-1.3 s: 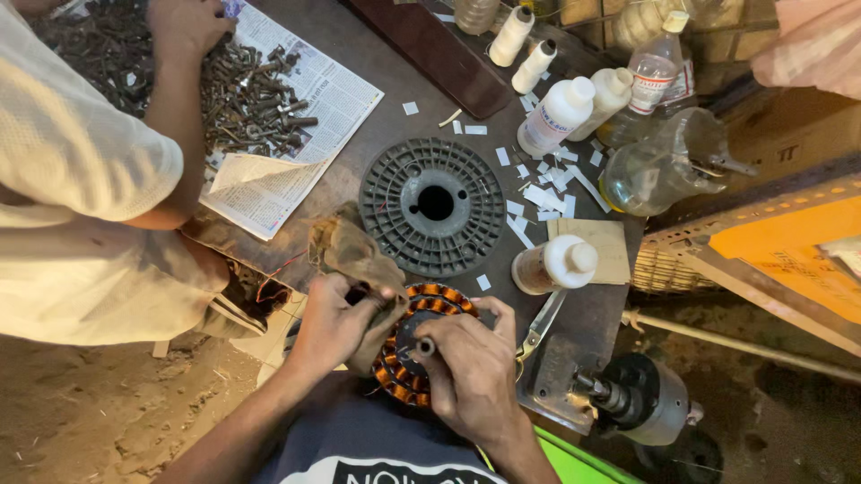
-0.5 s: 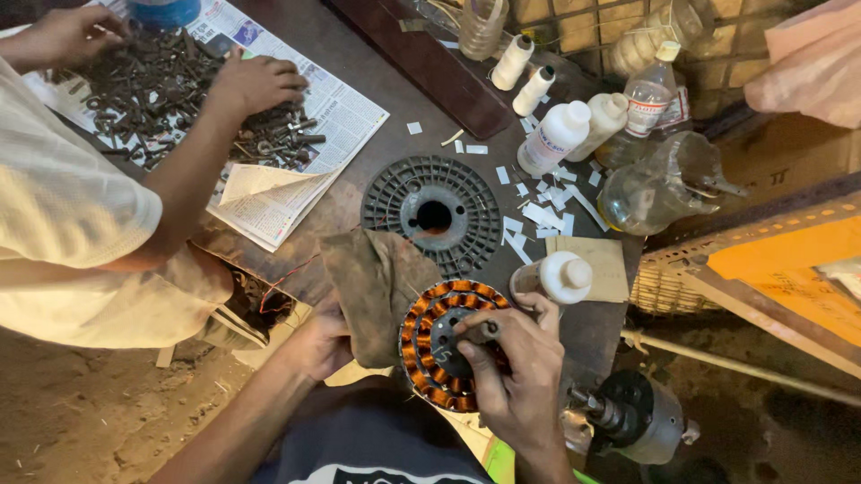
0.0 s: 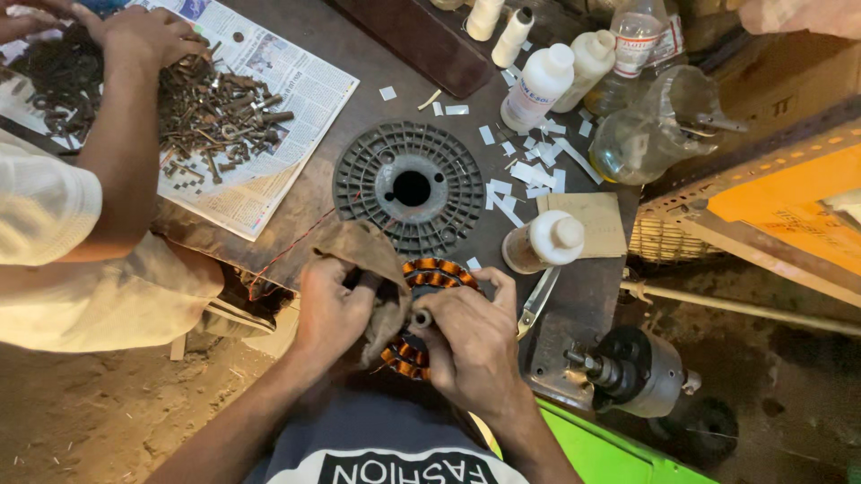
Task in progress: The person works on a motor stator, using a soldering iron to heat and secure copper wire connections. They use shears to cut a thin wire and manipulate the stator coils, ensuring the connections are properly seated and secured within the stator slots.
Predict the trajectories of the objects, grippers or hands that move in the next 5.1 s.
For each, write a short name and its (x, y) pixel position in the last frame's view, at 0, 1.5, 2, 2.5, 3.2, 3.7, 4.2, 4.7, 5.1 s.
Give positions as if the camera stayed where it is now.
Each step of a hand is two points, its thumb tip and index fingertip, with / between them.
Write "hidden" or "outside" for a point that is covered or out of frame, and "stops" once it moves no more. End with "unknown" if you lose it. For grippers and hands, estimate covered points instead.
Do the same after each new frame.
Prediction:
copper-wound motor stator: (425, 320) (450, 325) (469, 309) (441, 301) (469, 257) (446, 248) (454, 252) (434, 246) (427, 231)
brown and orange rag: (369, 276) (333, 274) (343, 277) (342, 250) (366, 303) (353, 279) (345, 297) (342, 279) (333, 281)
left hand: (367, 275)/(377, 272) (319, 283)/(321, 256) (343, 311)/(331, 260) (377, 268)/(363, 241) (343, 322)/(347, 278) (395, 298)/(391, 289) (351, 319)/(341, 278) (385, 318)/(381, 308) (355, 323)/(358, 315)
right hand: (423, 323)/(421, 315) (456, 334)/(457, 327) (472, 309)/(482, 303) (443, 310)/(445, 305) (474, 255)/(480, 254) (460, 260)/(444, 257) (460, 253)/(469, 250) (438, 242)/(447, 245) (439, 229)/(439, 227)

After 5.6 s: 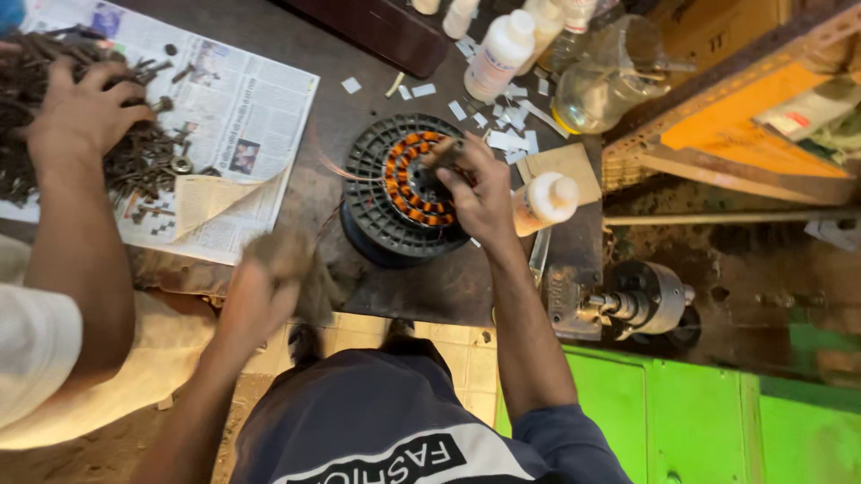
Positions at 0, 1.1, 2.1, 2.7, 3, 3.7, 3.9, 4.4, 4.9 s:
copper-wound motor stator: (426, 179) (414, 201) (410, 207) (410, 210) (408, 211) stops
brown and orange rag: (296, 272) (288, 252) stops
grey ribbed plastic spool: (408, 188) (415, 189) (403, 217) stops
left hand: (289, 277)/(301, 254) (402, 266)/(384, 188) (433, 261)/(437, 245) (428, 262)/(441, 251) (428, 261)/(438, 250) (427, 256)/(430, 244) (424, 256)/(430, 246) stops
right hand: (443, 170)/(437, 148) (464, 273)/(475, 217) (446, 273)/(454, 258) (449, 267)/(453, 259) (448, 263)/(454, 258) (444, 270)/(443, 268) (448, 272)/(445, 268) (460, 266)/(447, 268) (449, 263)/(451, 263)

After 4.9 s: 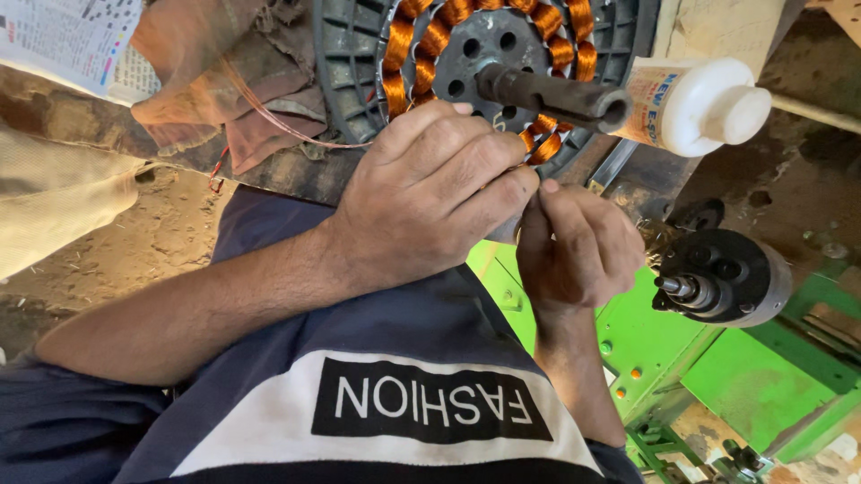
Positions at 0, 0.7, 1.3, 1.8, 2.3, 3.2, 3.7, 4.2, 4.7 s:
copper-wound motor stator: (490, 65) (478, 65) (482, 68) (484, 68) (485, 65) (488, 67) (489, 68) (494, 62) (486, 35)
brass-handled shears: (605, 172) (605, 172) (605, 172) (605, 172) (605, 172) (605, 172) (605, 172) (605, 172) (586, 199)
left hand: (497, 185)/(519, 172) (494, 186)/(512, 172) (501, 185)/(510, 171) (496, 187)/(513, 172) (496, 183)/(517, 174) (519, 188)/(523, 172) (513, 186)/(519, 175) (505, 182)/(536, 163) (438, 113)/(470, 116)
right hand: (544, 178)/(553, 192) (534, 187)/(546, 198) (552, 183)/(558, 177) (552, 191)/(532, 198) (542, 186)/(547, 189) (527, 206)/(549, 197) (537, 193)/(535, 194) (559, 217)/(552, 223) (599, 171)/(663, 135)

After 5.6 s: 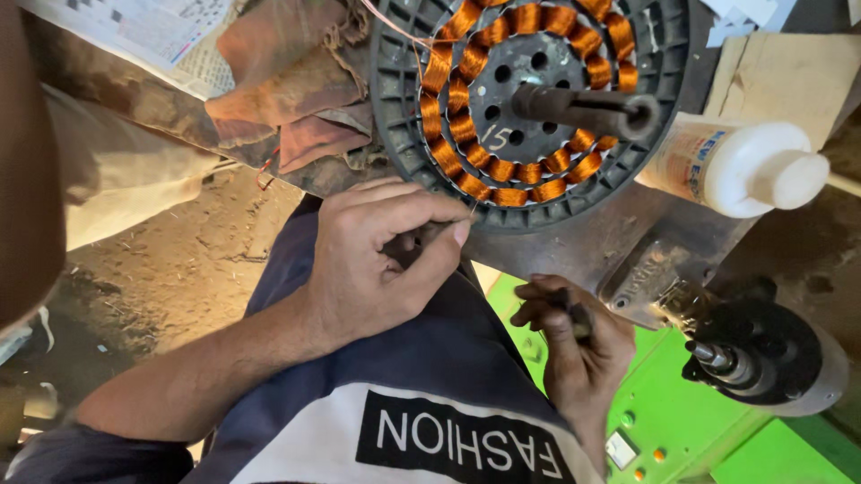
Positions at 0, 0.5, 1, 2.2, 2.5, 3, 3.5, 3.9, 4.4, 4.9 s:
copper-wound motor stator: (529, 98) (529, 98) (529, 98) (529, 98) (491, 107) (507, 65) (523, 65) (553, 89) (548, 88) (547, 79)
grey ribbed plastic spool: (527, 87) (527, 87) (527, 87) (527, 87) (497, 87) (554, 57) stops
brass-handled shears: (576, 316) (525, 264) (520, 252) (597, 231) stops
left hand: (459, 227)/(463, 221) (455, 225)/(453, 216) (449, 223)/(447, 214) (459, 153)/outside (422, 247)/(403, 27) (420, 224)/(417, 134) (365, 270)/(372, 221) (483, 185)/(507, 157) (526, 203)/(551, 200) (518, 205)/(546, 202)
right hand: (549, 306)/(541, 285) (498, 251)/(497, 242) (493, 239)/(501, 237) (579, 264)/(698, 215) (525, 232)/(687, 87) (508, 239)/(510, 222) (411, 226)/(401, 224) (420, 289)/(422, 283) (532, 234)/(553, 224) (552, 230)/(558, 226)

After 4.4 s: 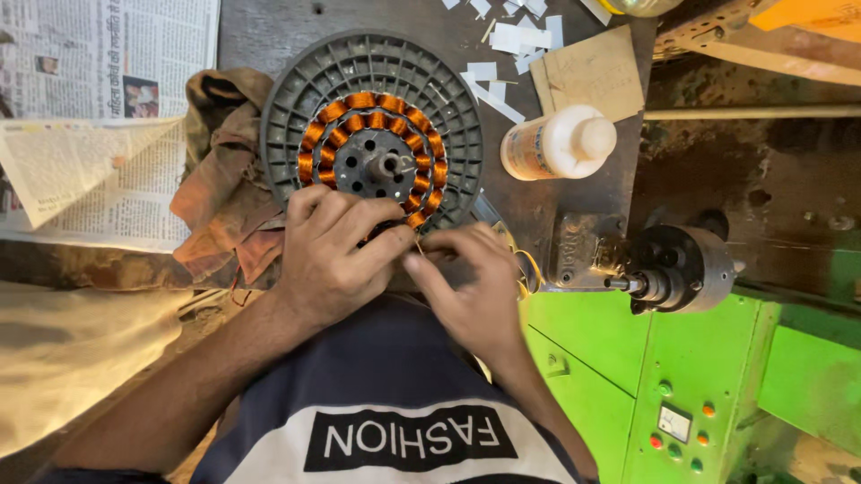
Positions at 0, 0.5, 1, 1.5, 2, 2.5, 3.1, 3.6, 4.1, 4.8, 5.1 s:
copper-wound motor stator: (373, 163) (368, 158) (365, 162) (369, 159) (364, 164) (361, 160) (355, 152) (349, 170) (332, 216) (306, 232) (361, 203)
left hand: (397, 241)/(405, 232) (391, 245)/(404, 235) (381, 247)/(401, 242) (385, 246)/(403, 247) (382, 252)/(405, 249) (369, 253)/(401, 248) (372, 268)/(393, 266) (381, 287)/(396, 272) (383, 312)/(394, 303) (277, 378)/(266, 358) (349, 271)/(374, 211)
right hand: (413, 260)/(427, 248) (422, 252)/(424, 247) (429, 252)/(431, 249) (409, 291)/(410, 285) (423, 303)/(437, 264) (419, 288)/(409, 282) (427, 308)/(428, 307) (413, 295)/(410, 274) (438, 301)/(434, 292) (612, 428)/(604, 424) (401, 249)/(411, 216)

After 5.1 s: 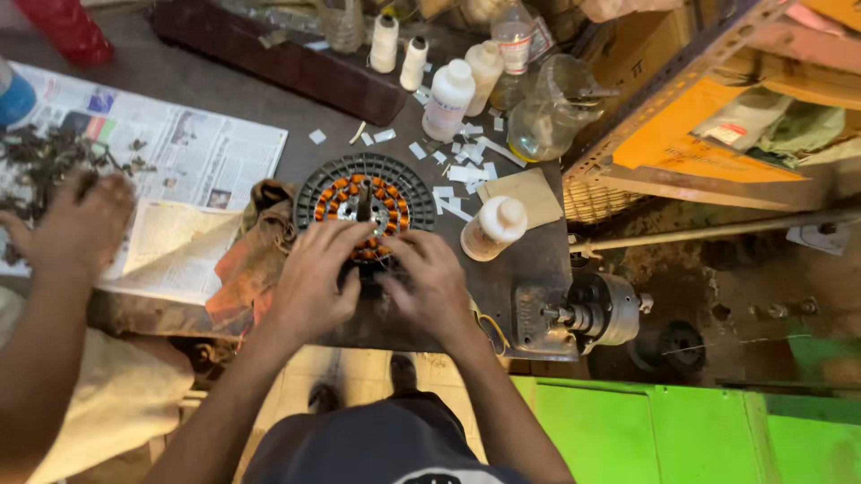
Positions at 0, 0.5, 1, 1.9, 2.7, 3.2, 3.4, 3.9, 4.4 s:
copper-wound motor stator: (363, 219) (347, 231) (352, 228) (350, 235) stops
brass-handled shears: (482, 323) (482, 323) (482, 323) (452, 317) (434, 360) (428, 350) (433, 351) (467, 318) (458, 305)
left hand: (353, 274)/(370, 225) (367, 313)/(377, 294) (367, 391)/(376, 369) (369, 359)/(396, 376) (374, 367)/(397, 387) (375, 372)/(396, 392) (361, 370)/(379, 390) (322, 77)/(314, 92) (264, 234)/(250, 230)
right hand: (388, 273)/(393, 244) (424, 391)/(423, 379) (374, 284)/(350, 269) (453, 324)/(446, 288) (418, 365)/(408, 360) (397, 361)/(397, 354) (414, 354)/(417, 345) (439, 325)/(434, 305) (477, 289)/(515, 261)

